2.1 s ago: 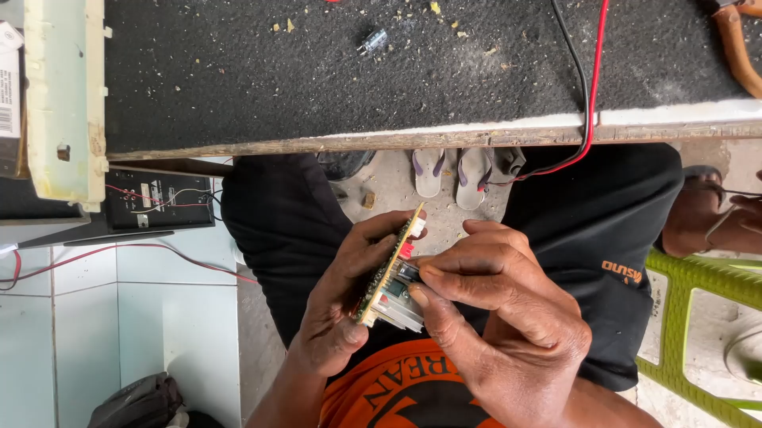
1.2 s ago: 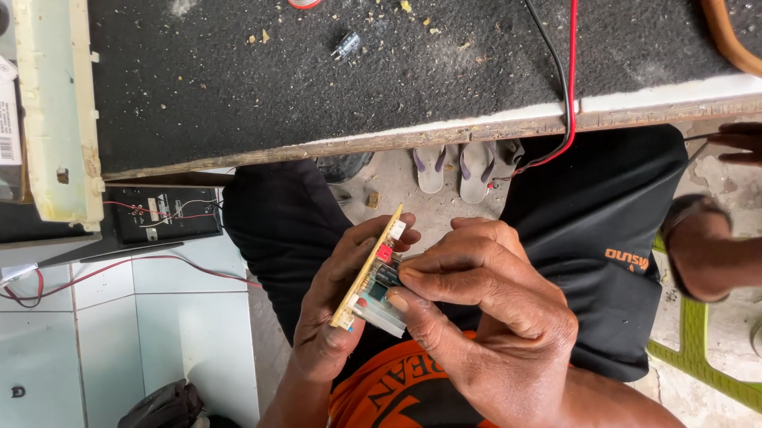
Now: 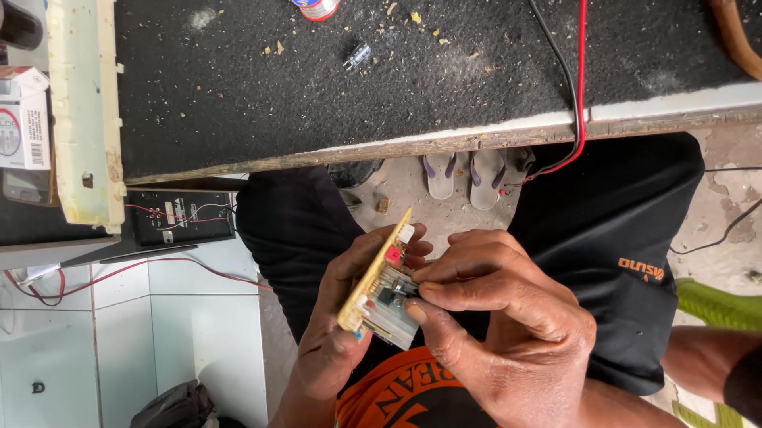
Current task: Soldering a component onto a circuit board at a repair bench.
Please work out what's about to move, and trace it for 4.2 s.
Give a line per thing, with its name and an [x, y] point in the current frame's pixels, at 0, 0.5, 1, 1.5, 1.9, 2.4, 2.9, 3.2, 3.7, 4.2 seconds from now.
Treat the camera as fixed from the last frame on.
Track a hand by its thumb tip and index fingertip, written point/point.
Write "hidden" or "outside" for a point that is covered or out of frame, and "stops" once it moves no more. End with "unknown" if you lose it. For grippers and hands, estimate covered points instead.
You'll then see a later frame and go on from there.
green circuit board: [377, 276] [382, 283] [384, 284] [389, 283] [393, 282] [388, 289] [385, 301] [382, 302] [378, 303] [376, 308]
black cylindrical capacitor: [406, 290] [405, 288] [405, 284] [408, 284] [410, 283] [410, 292] [408, 308] [403, 310] [399, 309] [393, 313]
left hand: [342, 337]/[389, 238] [355, 346]/[377, 256] [362, 346]/[389, 257] [363, 343]/[390, 257] [371, 343]/[392, 258] [376, 347]/[394, 262] [379, 365]/[371, 274] [379, 359]/[367, 273] [376, 361]/[364, 280] [380, 354]/[361, 288]
right hand: [414, 308]/[427, 298] [409, 307]/[424, 299] [407, 302]/[422, 295] [416, 303]/[431, 297] [418, 301]/[432, 297] [413, 303]/[426, 313] [409, 321]/[425, 331] [404, 325]/[421, 332] [401, 323]/[419, 333] [397, 325]/[411, 332]

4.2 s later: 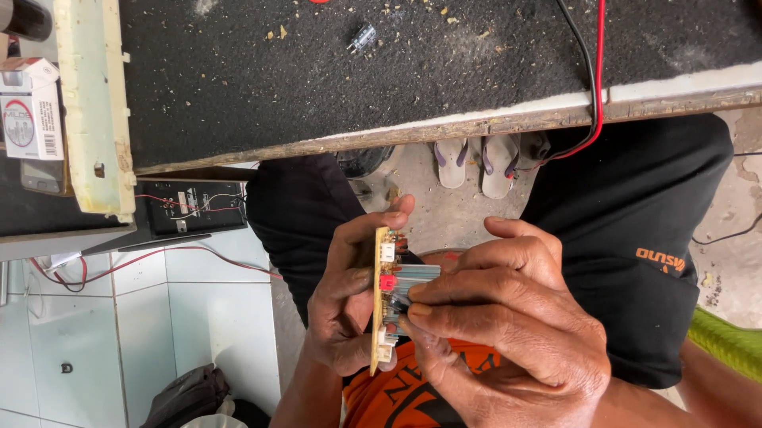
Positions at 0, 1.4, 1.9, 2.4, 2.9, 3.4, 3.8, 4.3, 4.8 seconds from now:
green circuit board: [382, 300] [342, 318] [341, 338] [353, 378] [420, 392] [443, 353] [443, 341] [429, 333] [424, 326]
black cylindrical capacitor: [400, 306] [364, 328] [366, 347] [384, 388] hidden hidden hidden hidden [460, 320]
left hand: [387, 347]/[367, 280] [339, 354]/[308, 298] [341, 374]/[310, 346] outside/[328, 405] outside/[462, 397] outside/[474, 326] [489, 414]/[467, 331] [481, 425]/[445, 307] [435, 425]/[415, 291]
right hand: [404, 318]/[418, 325] [375, 366]/[371, 366] [374, 375]/[377, 392] outside/[400, 416] [491, 423]/[509, 412] [543, 364]/[537, 344] [538, 342]/[536, 326] [516, 323]/[514, 314] [484, 340]/[491, 302]

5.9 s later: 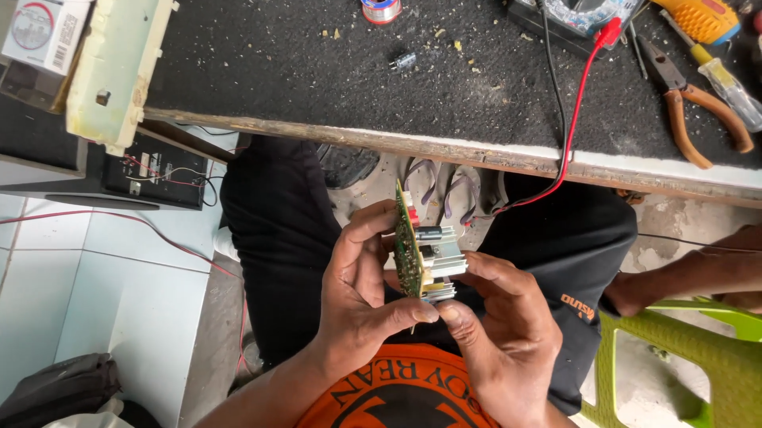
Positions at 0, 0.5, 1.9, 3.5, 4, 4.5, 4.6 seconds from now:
green circuit board: [413, 247] [445, 292] [425, 291] [392, 264] [369, 257] [358, 257] [356, 258]
left hand: [429, 311]/[397, 217] [427, 283]/[414, 251] [408, 279]/[427, 248] [387, 243]/[404, 223] [356, 231]/[365, 237] [350, 222]/[339, 246] [345, 221]/[336, 244]
right hand: [450, 311]/[476, 261] [490, 290]/[485, 269] [461, 293]/[457, 258] unknown

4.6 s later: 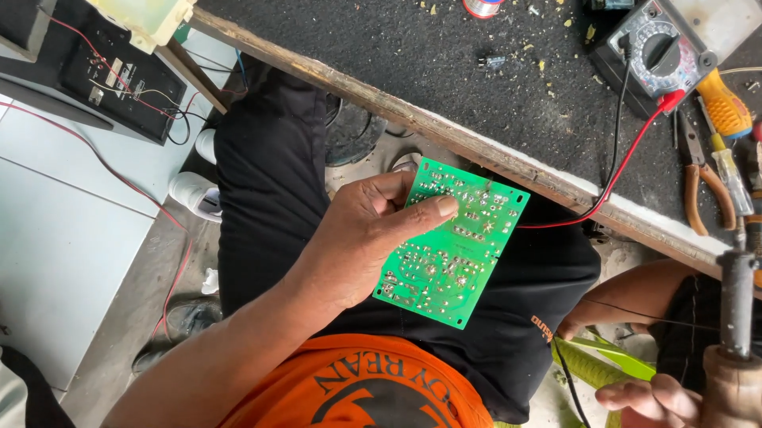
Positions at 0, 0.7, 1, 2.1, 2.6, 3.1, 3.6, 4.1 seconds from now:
green circuit board: [451, 243] [450, 254] [455, 257] [449, 254] [445, 253] [442, 253] stops
wooden-handled soldering iron: [735, 352] [569, 367] [537, 344] [519, 328] [523, 325] [512, 322] stops
left hand: [450, 202]/[431, 223] [459, 228]/[468, 223] [464, 231]/[462, 240] [458, 229]/[459, 231] [454, 228]/[459, 227] stops
right hand: [663, 399]/[637, 371] [604, 402]/[570, 381] [535, 388]/[574, 351] [509, 374]/[542, 341] [512, 371]/[553, 339] [500, 369]/[535, 343] [504, 375]/[539, 343] [503, 366]/[540, 338]

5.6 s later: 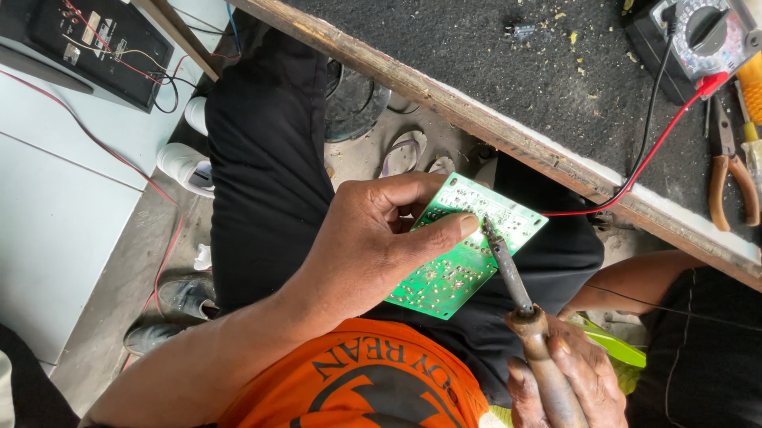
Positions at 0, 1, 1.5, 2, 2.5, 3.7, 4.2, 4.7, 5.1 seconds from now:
green circuit board: [460, 247] [463, 248] [464, 252] [474, 260] [455, 290] [477, 287] [508, 278] [502, 269] [500, 269]
black cylindrical capacitor: hidden hidden hidden hidden [491, 227] [503, 232] [534, 229] hidden hidden
wooden-handled soldering iron: [527, 321] [527, 322] [581, 351] [588, 332] [598, 345] [595, 379] [540, 410] [530, 366] [529, 362]
left hand: [471, 222]/[479, 214] [471, 219]/[444, 240] [471, 215]/[456, 231] [472, 215]/[459, 223] [447, 235]/[481, 217] [467, 242]/[479, 220] [501, 257]/[521, 229] [495, 250]/[512, 217] [491, 251]/[510, 218]
right hand: [518, 364]/[563, 332] [520, 367]/[562, 336] [568, 365]/[560, 345] [572, 384]/[582, 327] [545, 408]/[633, 394] [562, 418]/[576, 357] [515, 376]/[524, 394] [506, 401]/[511, 349] [507, 403]/[504, 354]

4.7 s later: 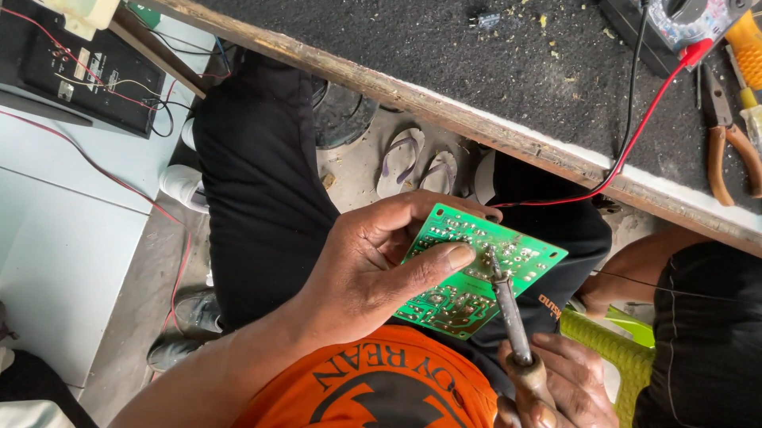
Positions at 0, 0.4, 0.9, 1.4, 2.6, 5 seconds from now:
green circuit board: [472, 271] [469, 270] [461, 265] [463, 264] [451, 250] [374, 162]
wooden-handled soldering iron: [525, 364] [524, 359] [513, 346] [516, 347] [605, 357] hidden
left hand: [460, 253]/[480, 216] [458, 254]/[478, 217] [454, 247]/[471, 216] [455, 248]/[473, 213] [438, 207]/[437, 212] [361, 141]/[374, 123]
right hand: [502, 401]/[505, 347] [504, 403]/[500, 353] [509, 397]/[533, 367] [506, 398]/[538, 368] [624, 372]/[569, 348] unknown

